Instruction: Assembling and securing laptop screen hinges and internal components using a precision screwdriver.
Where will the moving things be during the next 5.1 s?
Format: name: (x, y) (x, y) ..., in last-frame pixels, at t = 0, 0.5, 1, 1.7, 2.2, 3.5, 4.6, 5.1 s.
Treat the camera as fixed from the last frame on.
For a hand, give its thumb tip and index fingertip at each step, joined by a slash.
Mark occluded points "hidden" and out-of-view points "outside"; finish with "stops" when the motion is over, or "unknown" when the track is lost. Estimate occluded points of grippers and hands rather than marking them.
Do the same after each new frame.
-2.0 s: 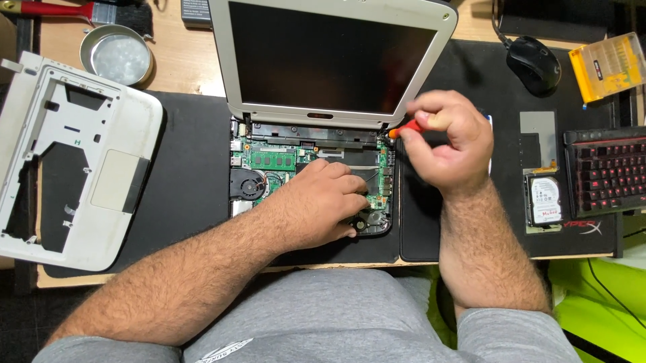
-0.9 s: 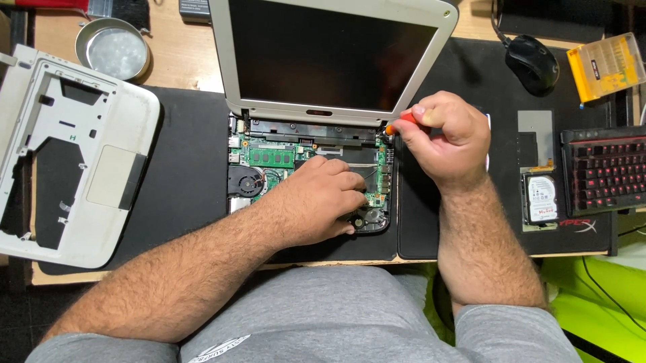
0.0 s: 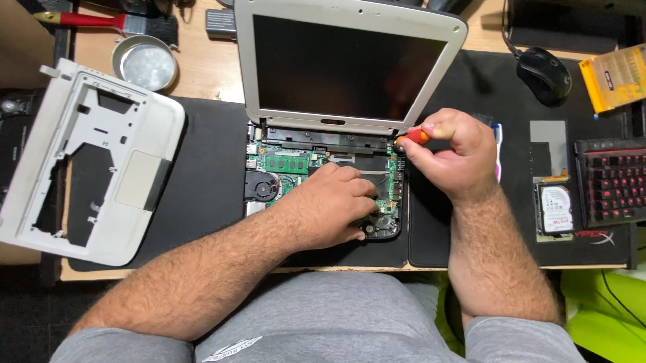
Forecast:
red and orange precision screwdriver: (414, 137) (433, 152) (421, 154) (446, 146) (421, 176) (415, 165) stops
right hand: (401, 139)/(423, 135) (414, 154)/(408, 150) (405, 158)/(393, 136) (438, 145)/(431, 134) (417, 179)/(419, 166) (413, 166)/(410, 158) (412, 165)/(409, 156) (413, 163)/(410, 152)

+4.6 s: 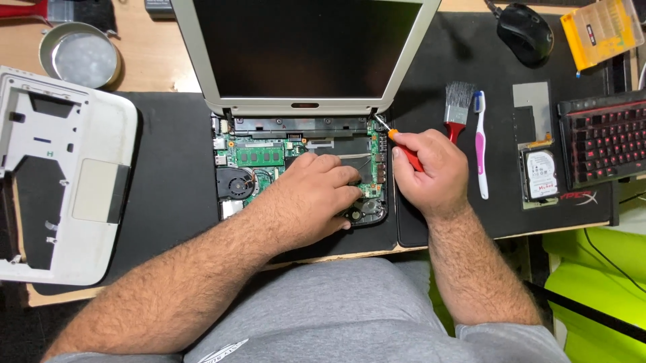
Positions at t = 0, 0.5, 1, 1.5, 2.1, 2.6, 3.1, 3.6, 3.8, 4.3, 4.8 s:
red and orange precision screwdriver: (402, 144) (401, 141) (431, 131) hidden hidden hidden hidden hidden hidden (414, 110) (414, 110)
right hand: (396, 147)/(391, 137) (396, 143)/(392, 132) (432, 137)/(429, 130) (371, 125)/(376, 120) (366, 135)/(368, 138) (371, 131)/(372, 120) (375, 130)/(373, 126) (368, 143)/(371, 141) (368, 145)/(366, 141) (366, 157)/(361, 148) (374, 145)/(374, 128)

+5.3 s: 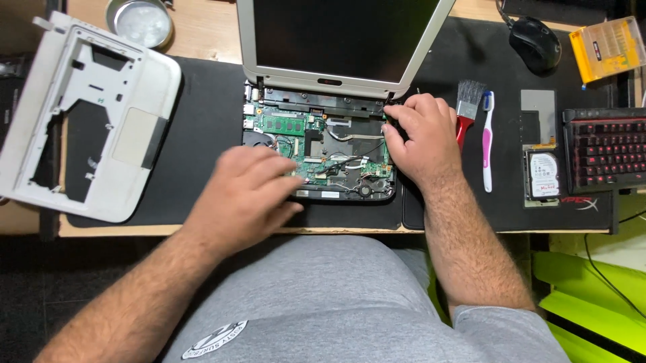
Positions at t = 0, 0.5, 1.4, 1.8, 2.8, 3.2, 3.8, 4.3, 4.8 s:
white laptop palmrest cover with touchpad: (93, 119) (93, 119) (93, 119) (93, 119) (93, 119) (93, 119) (93, 119) (80, 110) (133, 108)
left hand: (300, 204)/(300, 181) (264, 202)/(257, 182) (260, 197)/(256, 179) (260, 198)/(256, 178) (258, 197)/(257, 182) (255, 196)/(254, 190) (162, 181)/(119, 133) (147, 178)/(103, 132) (172, 197)/(147, 152)
right hand: (386, 126)/(388, 111) (384, 122)/(389, 116) (375, 146)/(381, 136) (380, 140)/(386, 132) (376, 143)/(385, 122) stops

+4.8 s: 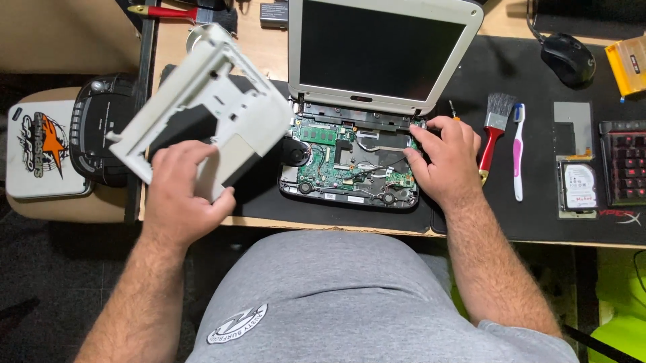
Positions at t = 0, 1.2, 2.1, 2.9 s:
white laptop palmrest cover with touchpad: (202, 116) (203, 126) (203, 133) (203, 133)
left hand: (228, 188)/(213, 150) (234, 184)/(222, 150) (366, 155)/(362, 150) (391, 139)/(384, 139)

